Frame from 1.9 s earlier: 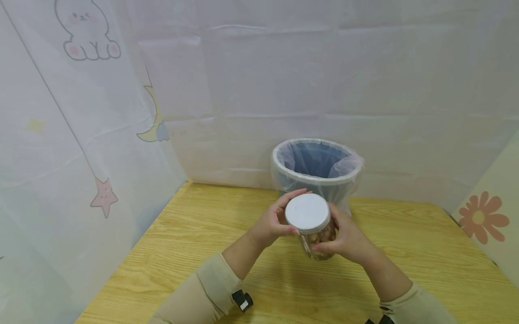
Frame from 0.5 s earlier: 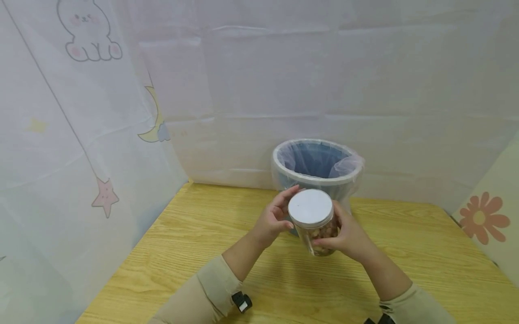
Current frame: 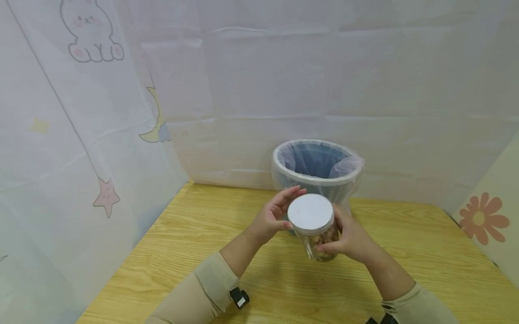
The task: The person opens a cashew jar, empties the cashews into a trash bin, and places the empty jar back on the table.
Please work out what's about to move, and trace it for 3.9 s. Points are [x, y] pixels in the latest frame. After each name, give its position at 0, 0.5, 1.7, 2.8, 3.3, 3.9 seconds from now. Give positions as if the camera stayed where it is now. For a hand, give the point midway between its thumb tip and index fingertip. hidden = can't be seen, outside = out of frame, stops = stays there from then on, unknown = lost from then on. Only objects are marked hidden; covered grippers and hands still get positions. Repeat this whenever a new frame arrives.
clear plastic cashew jar: [317, 238] [317, 240] [316, 237] [316, 235] [321, 232] [325, 228]
white round jar lid: [311, 212] [309, 215] [307, 212] [304, 206] [294, 203] [290, 207]

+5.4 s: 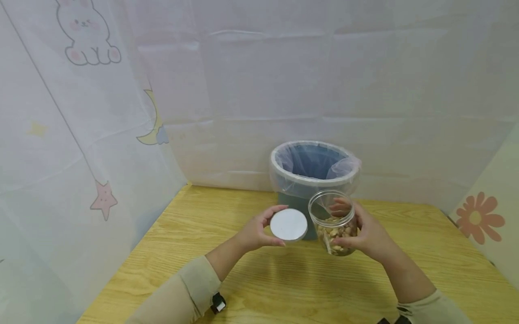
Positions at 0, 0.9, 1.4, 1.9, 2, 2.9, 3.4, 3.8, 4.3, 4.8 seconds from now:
clear plastic cashew jar: [334, 224] [340, 221] [345, 220] [346, 217] [346, 217] [349, 216] [351, 216] [354, 215] stops
white round jar lid: [289, 224] [296, 238] [296, 244] [295, 251] [294, 253] [291, 258] stops
left hand: [292, 227] [300, 238] [301, 245] [299, 251] [300, 252] [296, 256] [296, 258] stops
right hand: [340, 220] [347, 218] [351, 217] [351, 214] [351, 214] [355, 213] [358, 213] [360, 212] stops

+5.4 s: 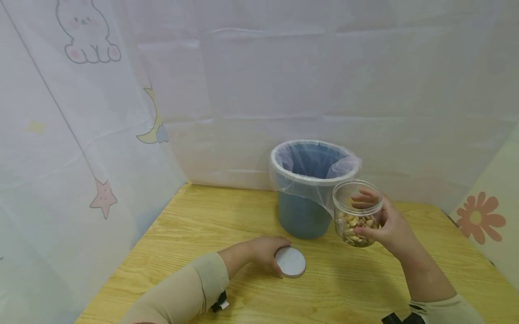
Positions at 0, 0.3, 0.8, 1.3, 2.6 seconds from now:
clear plastic cashew jar: [358, 214] [360, 212] [363, 212] [364, 212] [369, 206]
left hand: [292, 260] [293, 256] [298, 233] [293, 210] [295, 177]
right hand: [363, 211] [366, 208] [368, 209] [369, 208] [376, 201]

